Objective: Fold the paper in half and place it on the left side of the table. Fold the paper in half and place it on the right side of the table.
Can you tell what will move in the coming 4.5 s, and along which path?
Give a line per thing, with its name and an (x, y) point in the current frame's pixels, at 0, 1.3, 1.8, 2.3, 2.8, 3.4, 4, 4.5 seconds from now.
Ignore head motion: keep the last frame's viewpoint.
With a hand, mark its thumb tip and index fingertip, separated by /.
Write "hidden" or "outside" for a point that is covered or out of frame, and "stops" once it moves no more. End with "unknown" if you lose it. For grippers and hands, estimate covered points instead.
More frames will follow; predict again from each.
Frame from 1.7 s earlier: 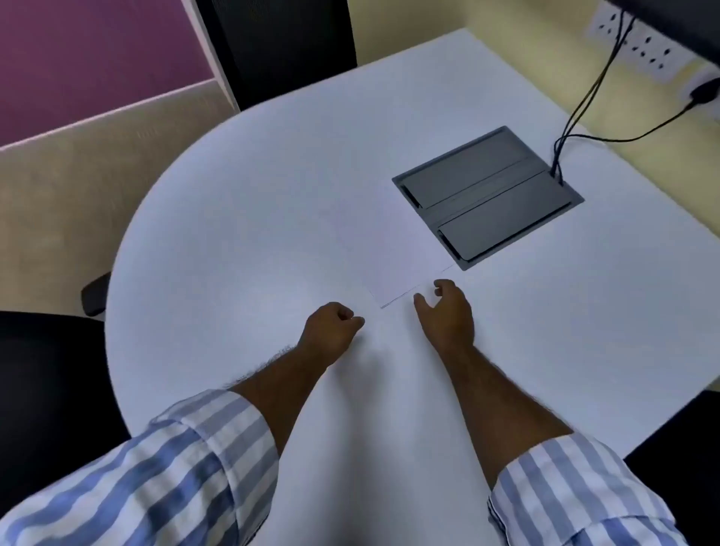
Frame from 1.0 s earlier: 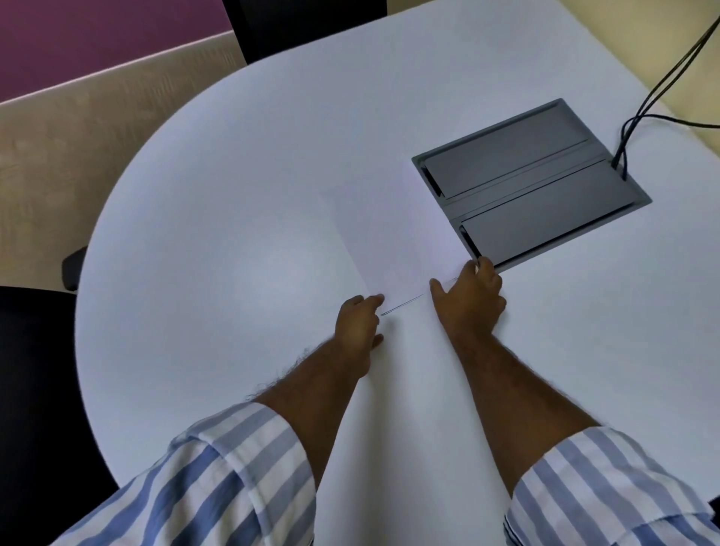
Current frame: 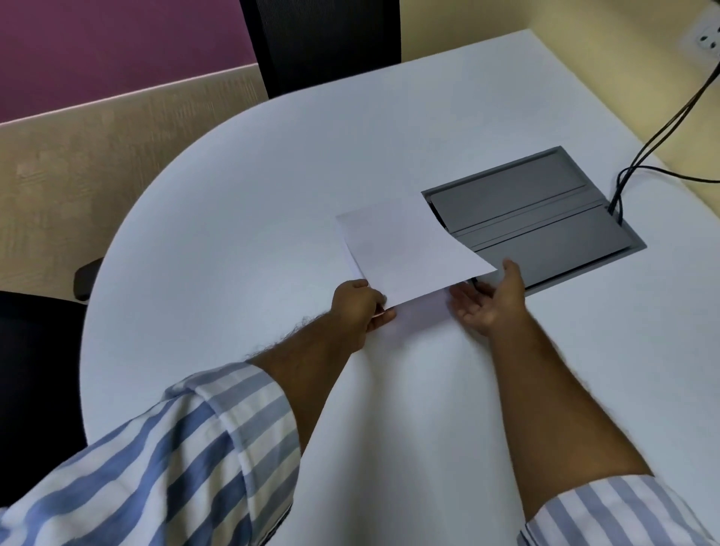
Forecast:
white paper sheet: (407, 250) (312, 322) (189, 342) (192, 350) (208, 341) (194, 337) (198, 327) (198, 327)
left hand: (383, 305)/(370, 286) (245, 336)/(256, 326) (119, 346)/(121, 340) (134, 343)/(120, 310) (154, 396)/(144, 355) (143, 398)/(138, 336) (139, 386)/(137, 325) (133, 398)/(127, 353)
right hand: (499, 255)/(468, 278) (337, 286)/(341, 292) (228, 336)/(238, 304) (213, 372)/(227, 340) (206, 384)/(241, 358) (198, 381)/(227, 348) (208, 377)/(238, 338) (192, 390)/(231, 350)

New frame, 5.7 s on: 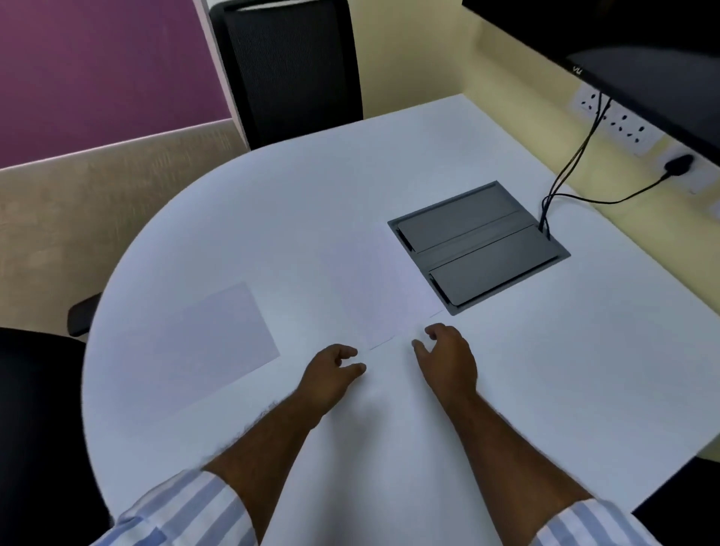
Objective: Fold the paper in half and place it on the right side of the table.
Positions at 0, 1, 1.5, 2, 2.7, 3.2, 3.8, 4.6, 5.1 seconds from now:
white paper sheet: (382, 281) (382, 281) (377, 280) (384, 272) (384, 309) (392, 340) (480, 401) (582, 411) (568, 395)
left hand: (363, 367)/(356, 354) (378, 322)/(357, 308) (384, 344)/(365, 312) (346, 298)/(348, 299) (345, 317)/(345, 304) (355, 371)/(358, 353) (448, 465)/(428, 426) (564, 446)/(551, 430) (545, 440)/(529, 419)
right hand: (415, 342)/(428, 332) (409, 317)/(428, 292) (405, 291)/(420, 286) (415, 285)/(417, 275) (432, 314)/(439, 306) (477, 367)/(474, 350) (573, 433)/(563, 410) (655, 425)/(638, 398) (640, 416)/(625, 392)

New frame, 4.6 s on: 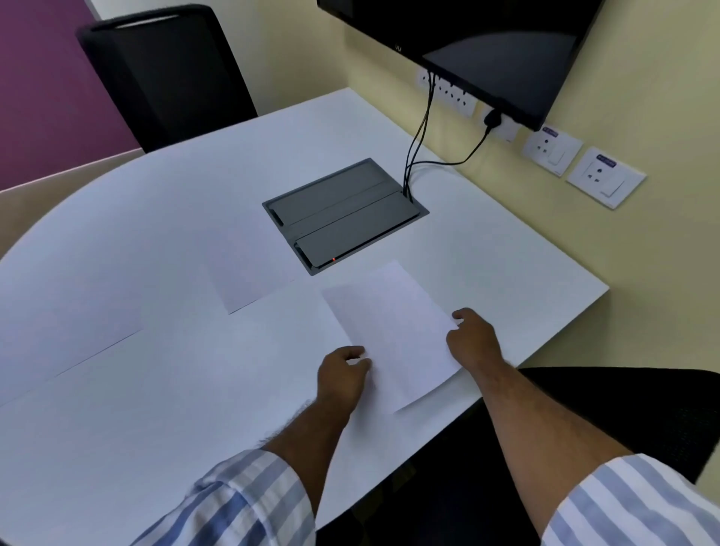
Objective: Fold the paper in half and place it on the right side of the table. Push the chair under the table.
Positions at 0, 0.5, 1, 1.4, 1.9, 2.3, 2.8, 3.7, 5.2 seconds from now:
white paper sheet: (394, 332) (397, 325) (386, 321) (393, 315) stops
left hand: (368, 361)/(365, 352) (372, 366)/(367, 352) (380, 371)/(361, 334) (394, 367)/(377, 332) (391, 369)/(377, 333) (383, 366)/(363, 331) (337, 402)/(316, 372) outside outside
right hand: (459, 336)/(454, 318) (463, 336)/(457, 318) (422, 346)/(431, 321) (432, 339)/(434, 324) (427, 340)/(435, 318) (422, 332)/(433, 311) (388, 363)/(401, 334) (62, 512)/(93, 446) outside

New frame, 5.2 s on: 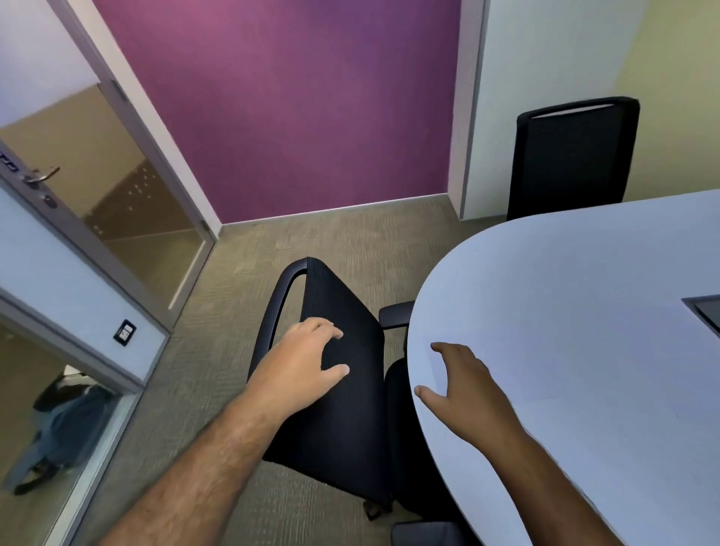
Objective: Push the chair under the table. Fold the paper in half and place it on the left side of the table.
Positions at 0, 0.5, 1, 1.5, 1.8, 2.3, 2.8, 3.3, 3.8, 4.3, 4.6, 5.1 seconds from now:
left hand: (347, 361)/(342, 327) (295, 320)/(307, 293) (279, 266)/(293, 248) (331, 238)/(341, 227) (363, 236)/(372, 228) (382, 210)/(394, 205) (435, 216)/(444, 211) (492, 214)/(497, 214) (536, 216)/(536, 217) (567, 240)/(569, 243) (585, 268)/(592, 271) (664, 311)/(682, 299)
right hand: (418, 381)/(434, 337) (323, 360)/(350, 331) (307, 346)/(344, 337) (360, 296)/(391, 297) (370, 277)/(400, 280) (375, 237)/(399, 246) (434, 235)/(455, 247) (495, 237)/(511, 247) (518, 231)/(530, 241) (537, 243)/(543, 252) (577, 283)/(586, 295) (639, 357)/(669, 393)

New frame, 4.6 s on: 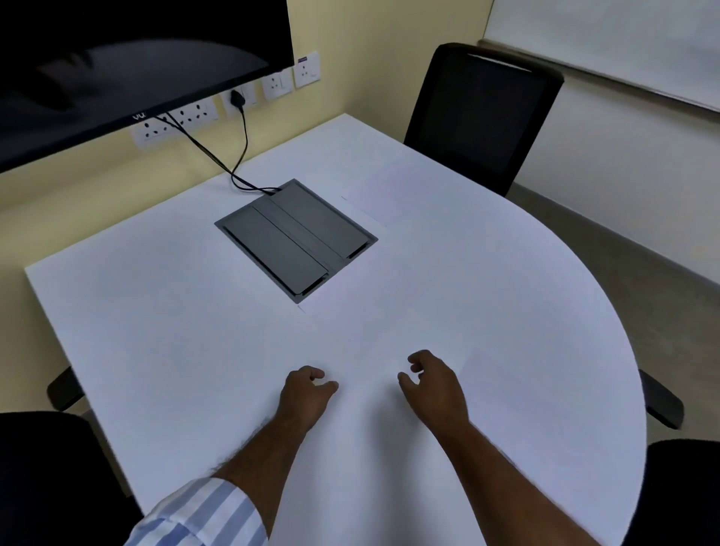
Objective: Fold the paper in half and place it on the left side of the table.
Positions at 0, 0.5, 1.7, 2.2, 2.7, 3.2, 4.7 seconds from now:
white paper sheet: (362, 295) (362, 295) (358, 308) (269, 330) (181, 355) (192, 379) (188, 378)
left hand: (337, 384)/(325, 377) (338, 308)/(300, 302) (299, 288)/(308, 286) (181, 306)/(205, 308) (53, 362)/(74, 365) (138, 416)/(113, 395) (173, 447)/(140, 397)
right hand: (401, 375)/(408, 361) (402, 315)/(425, 292) (393, 313)/(410, 304) (334, 322)/(330, 337) (247, 351)/(254, 359) (245, 364)/(250, 377) (228, 392)/(248, 353)

